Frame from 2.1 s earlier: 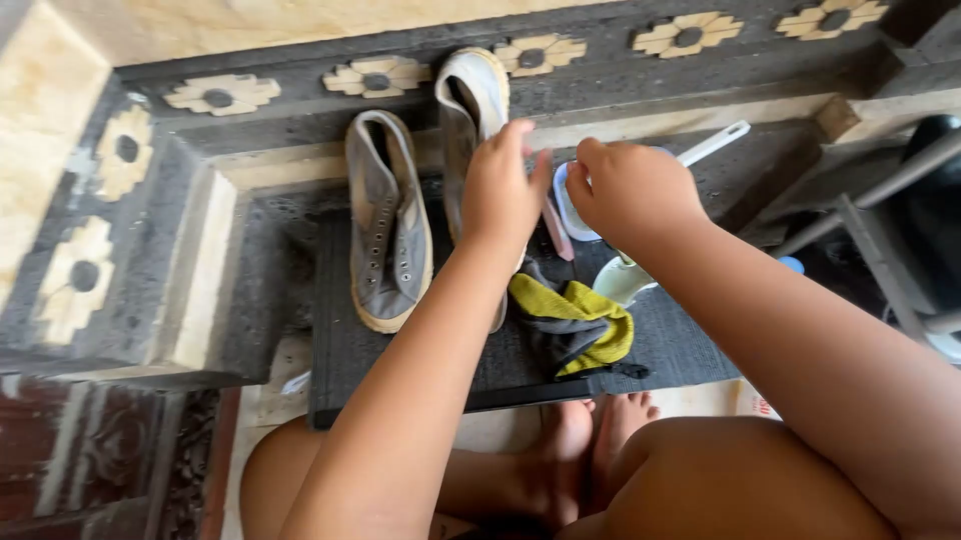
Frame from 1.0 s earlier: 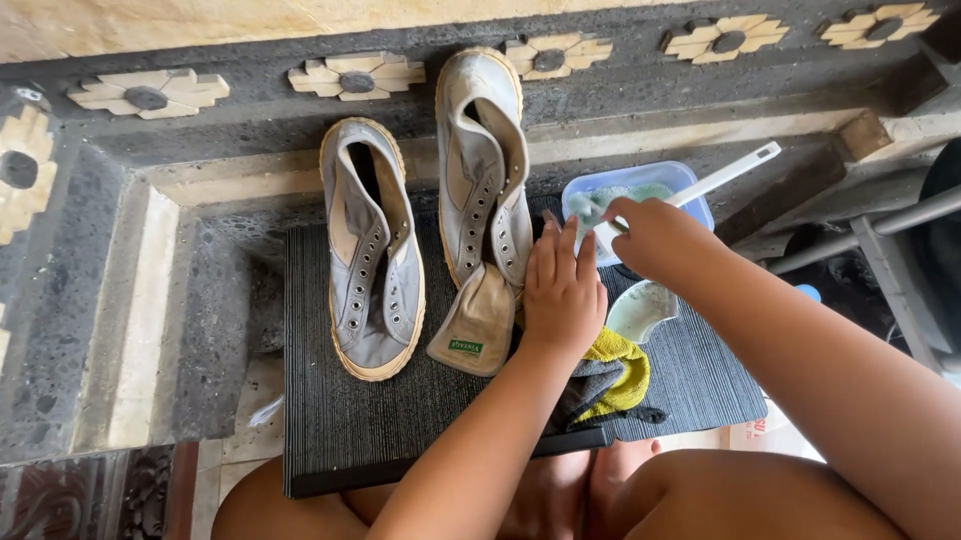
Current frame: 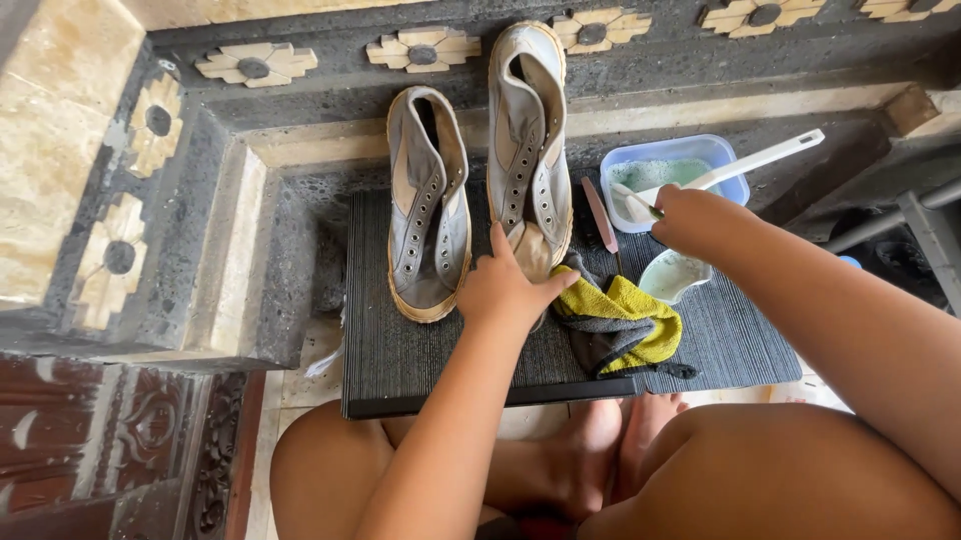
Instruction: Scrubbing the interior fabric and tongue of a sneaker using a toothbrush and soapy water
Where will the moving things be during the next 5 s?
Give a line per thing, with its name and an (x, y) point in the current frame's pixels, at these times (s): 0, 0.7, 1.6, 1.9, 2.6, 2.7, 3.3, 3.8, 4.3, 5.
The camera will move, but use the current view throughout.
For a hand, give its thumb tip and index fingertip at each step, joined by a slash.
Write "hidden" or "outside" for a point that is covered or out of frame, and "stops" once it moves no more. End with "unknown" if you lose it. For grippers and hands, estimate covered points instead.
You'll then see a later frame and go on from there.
white and green toothbrush: (653, 210) (661, 198) (673, 201) (693, 143) (666, 149) (664, 165) (621, 163) (568, 199) stops
left hand: (572, 274)/(493, 228) (541, 252)/(534, 225) (530, 188)/(516, 193) (509, 202)/(506, 193) (492, 208)/(480, 193) (498, 211)/(482, 199) (508, 214)/(492, 194) (512, 216)/(494, 193) (511, 217)/(509, 206) (516, 217)/(511, 207)
right hand: (662, 220)/(664, 211) (674, 209)/(676, 201) (669, 204)/(684, 212) (694, 135)/(716, 159) (661, 138)/(672, 164) (660, 159)/(680, 180) (621, 157)/(635, 170) (573, 197)/(583, 204) stops

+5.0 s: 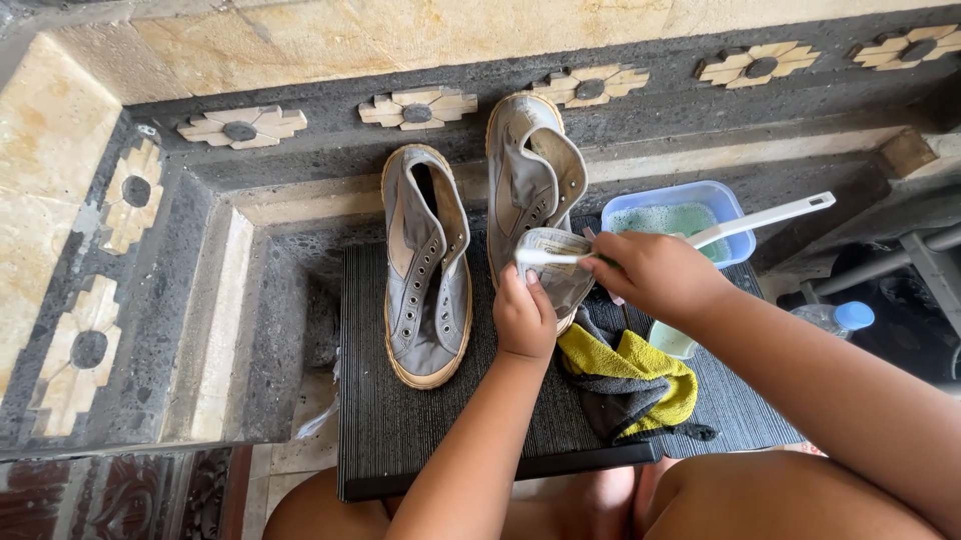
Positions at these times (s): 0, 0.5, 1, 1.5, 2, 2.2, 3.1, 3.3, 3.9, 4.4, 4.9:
white and green toothbrush: (583, 260) (588, 257) (595, 234) (579, 262) (583, 256) (595, 246) (589, 262) (600, 243) (598, 248) (603, 244) (606, 243)
right hand: (587, 256)/(603, 260) (595, 257)/(609, 258) (605, 240)/(622, 240) (586, 261)/(602, 260) (589, 253)/(605, 255) (601, 251)/(619, 252) (594, 264)/(615, 262) (608, 249)/(628, 250) (604, 253)/(622, 257) (605, 250)/(620, 252) (607, 248)/(618, 244)

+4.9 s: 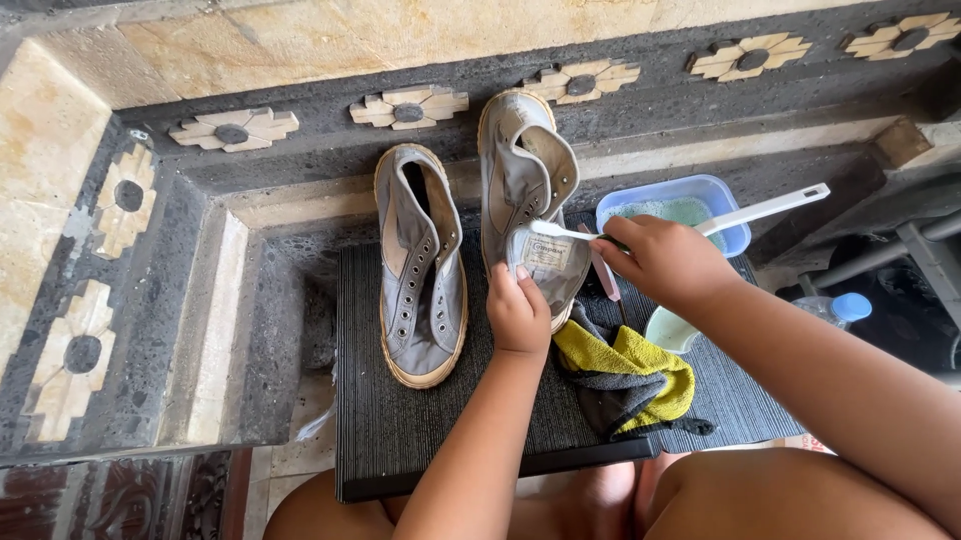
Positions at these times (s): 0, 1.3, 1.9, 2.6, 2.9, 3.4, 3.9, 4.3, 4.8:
white and green toothbrush: (601, 239) (607, 239) (651, 221) (638, 265) (635, 265) (644, 244) (643, 254) (651, 243) (658, 234)
left hand: (520, 270)/(519, 264) (523, 271)/(522, 265) (522, 268)/(519, 263) (543, 268)/(537, 264) (544, 270)/(538, 265) (545, 273)/(540, 269) (545, 273)/(541, 269) (539, 272)/(534, 265) (532, 267)/(526, 262)
right hand: (601, 243)/(613, 239) (607, 247)/(620, 250) (649, 232)/(658, 230) (647, 276)/(641, 256) (646, 269)/(637, 255) (659, 260)/(638, 241) (651, 267)/(636, 254) (659, 263)/(646, 243) (669, 256)/(665, 233)

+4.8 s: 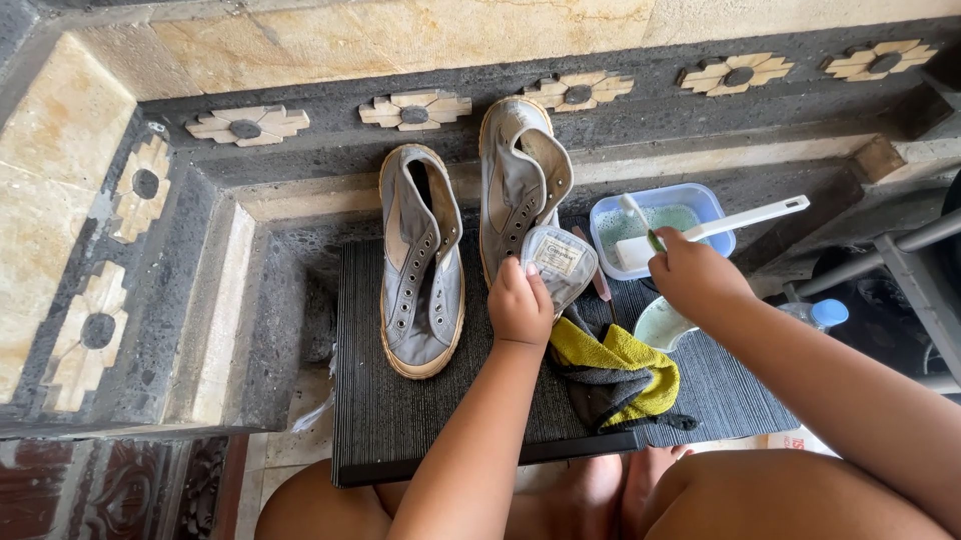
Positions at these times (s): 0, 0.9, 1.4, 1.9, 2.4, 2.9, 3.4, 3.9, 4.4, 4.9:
white and green toothbrush: (653, 237) (602, 237) (606, 238) (617, 241) (602, 241) (621, 249) (615, 254) (631, 245) (625, 252) (622, 249)
right hand: (663, 259)/(660, 237) (631, 253)/(622, 235) (634, 245)/(619, 224) (643, 255)/(630, 233) (631, 256)/(616, 233) (643, 266)/(633, 244) stops

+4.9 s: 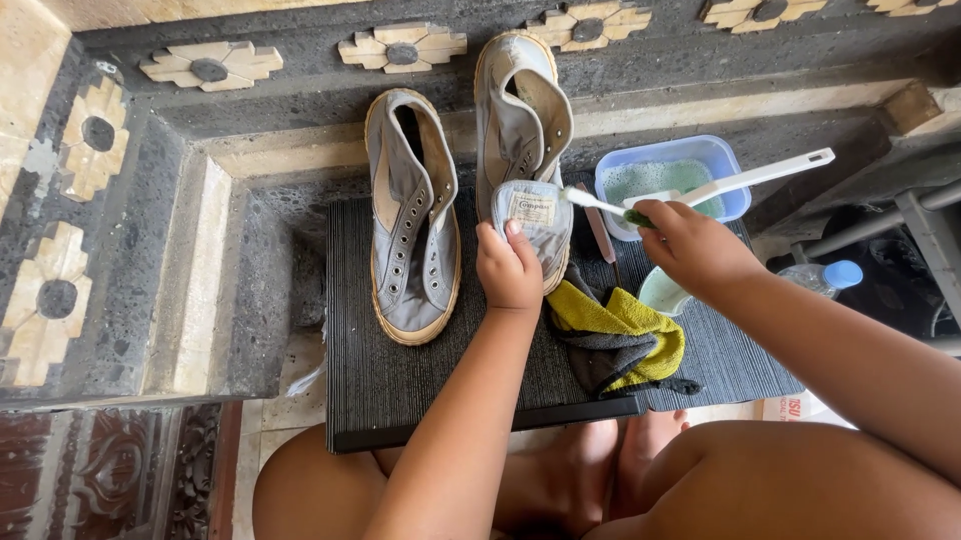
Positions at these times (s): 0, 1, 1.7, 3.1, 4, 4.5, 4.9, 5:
white and green toothbrush: (626, 213) (627, 214) (653, 176) (661, 190) (616, 222) (613, 210) stops
left hand: (513, 224)/(505, 223) (513, 226)/(505, 224) (517, 226)/(509, 225) (509, 226)/(510, 230) (529, 216)/(503, 225) stops
right hand: (648, 233)/(640, 210) (648, 230)/(640, 211) (683, 214)/(668, 178) (679, 204)/(692, 214) (637, 224)/(645, 233) (628, 213)/(631, 230) stops

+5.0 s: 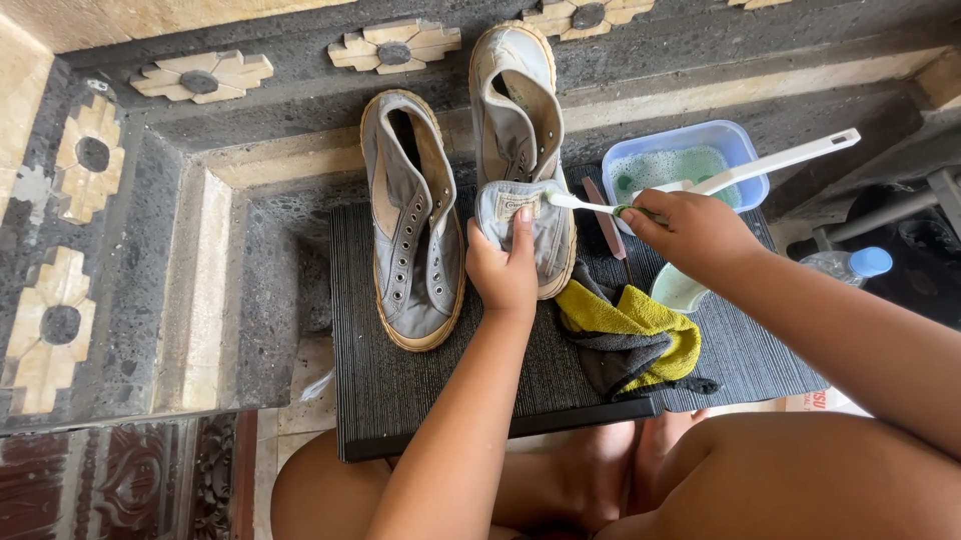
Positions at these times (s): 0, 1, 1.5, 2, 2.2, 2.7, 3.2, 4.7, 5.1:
white and green toothbrush: (616, 210) (613, 219) (620, 196) (610, 219) (611, 220) (612, 215) (667, 159) (655, 198) (655, 196)
right hand: (632, 216)/(640, 223) (629, 219)/(643, 223) (637, 200)/(655, 200) (626, 221)/(646, 227) (629, 223)/(650, 229) (626, 216)/(649, 216) (670, 181)/(681, 189) (682, 222)/(679, 196) (686, 221)/(674, 187)

